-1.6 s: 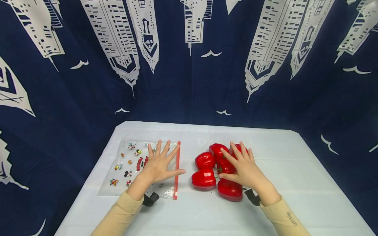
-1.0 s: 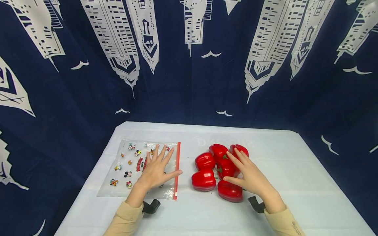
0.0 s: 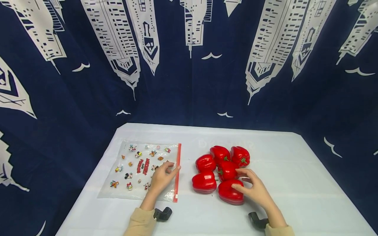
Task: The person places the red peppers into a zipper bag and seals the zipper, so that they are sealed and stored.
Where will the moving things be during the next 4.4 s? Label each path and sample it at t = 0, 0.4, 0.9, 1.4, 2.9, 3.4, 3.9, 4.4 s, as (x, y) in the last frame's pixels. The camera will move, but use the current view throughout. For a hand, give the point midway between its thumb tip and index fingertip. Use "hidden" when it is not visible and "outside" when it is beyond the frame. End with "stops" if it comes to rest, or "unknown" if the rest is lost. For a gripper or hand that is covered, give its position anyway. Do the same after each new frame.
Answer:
clear cartoon-print zipper bag: (142, 171) (142, 171) (142, 171) (142, 171) (142, 171) (142, 171) (150, 165) (151, 163)
red bell pepper: (231, 191) (231, 191) (231, 191) (231, 193) (232, 193) (232, 192) (234, 186) (227, 174)
left hand: (181, 166) (181, 168) (183, 173) (182, 174) (180, 175) (178, 172) (177, 166) (176, 164)
right hand: (238, 177) (238, 182) (239, 186) (238, 188) (238, 188) (238, 187) (241, 181) (234, 170)

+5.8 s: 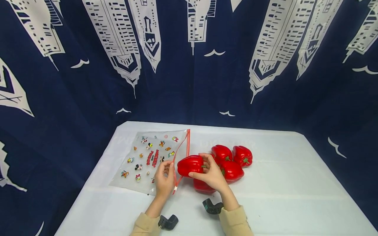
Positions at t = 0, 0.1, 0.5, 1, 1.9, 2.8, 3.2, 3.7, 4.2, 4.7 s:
red bell pepper: (191, 166) (191, 166) (188, 166) (184, 167) (180, 170) (178, 170) stops
right hand: (199, 163) (197, 163) (193, 164) (189, 165) (185, 171) (183, 172) (184, 172) (192, 167) (210, 165) (217, 175)

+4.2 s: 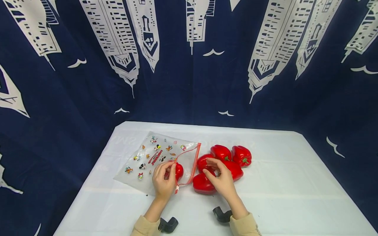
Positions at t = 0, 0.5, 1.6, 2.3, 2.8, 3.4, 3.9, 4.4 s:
red bell pepper: (204, 183) (205, 183) (204, 185) (200, 174) (196, 165) (192, 162) (190, 162) (188, 161)
right hand: (209, 166) (216, 175) (213, 180) (210, 171) (203, 163) (196, 161) stops

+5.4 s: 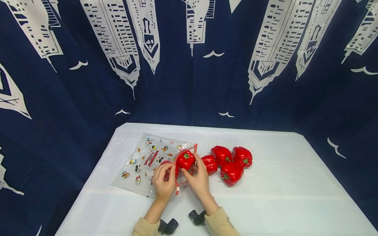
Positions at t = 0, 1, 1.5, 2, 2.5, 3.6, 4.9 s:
red bell pepper: (185, 161) (181, 158) (180, 157) (178, 158) stops
right hand: (192, 161) (189, 160) (190, 161) (186, 163) (186, 163) (213, 153) (212, 161)

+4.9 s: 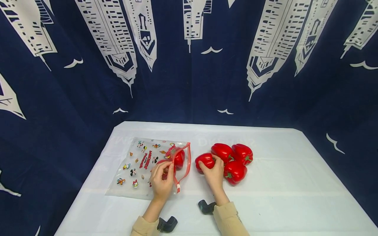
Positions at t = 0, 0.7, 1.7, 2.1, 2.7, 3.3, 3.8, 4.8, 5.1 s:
red bell pepper: (206, 163) (203, 162) (194, 161) (189, 165) (186, 167) (184, 168) (183, 170) (179, 173) (178, 173)
right hand: (211, 159) (210, 157) (201, 158) (196, 162) (193, 165) (190, 168) (188, 168) (189, 170) (188, 173)

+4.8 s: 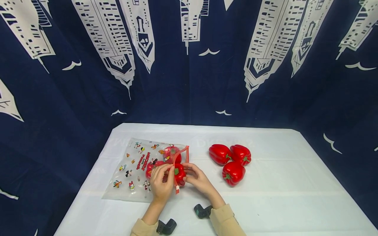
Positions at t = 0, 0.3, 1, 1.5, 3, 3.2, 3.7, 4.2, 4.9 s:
right hand: (187, 171) (186, 174) (185, 177) (188, 173) (231, 155) (233, 157) (234, 160) stops

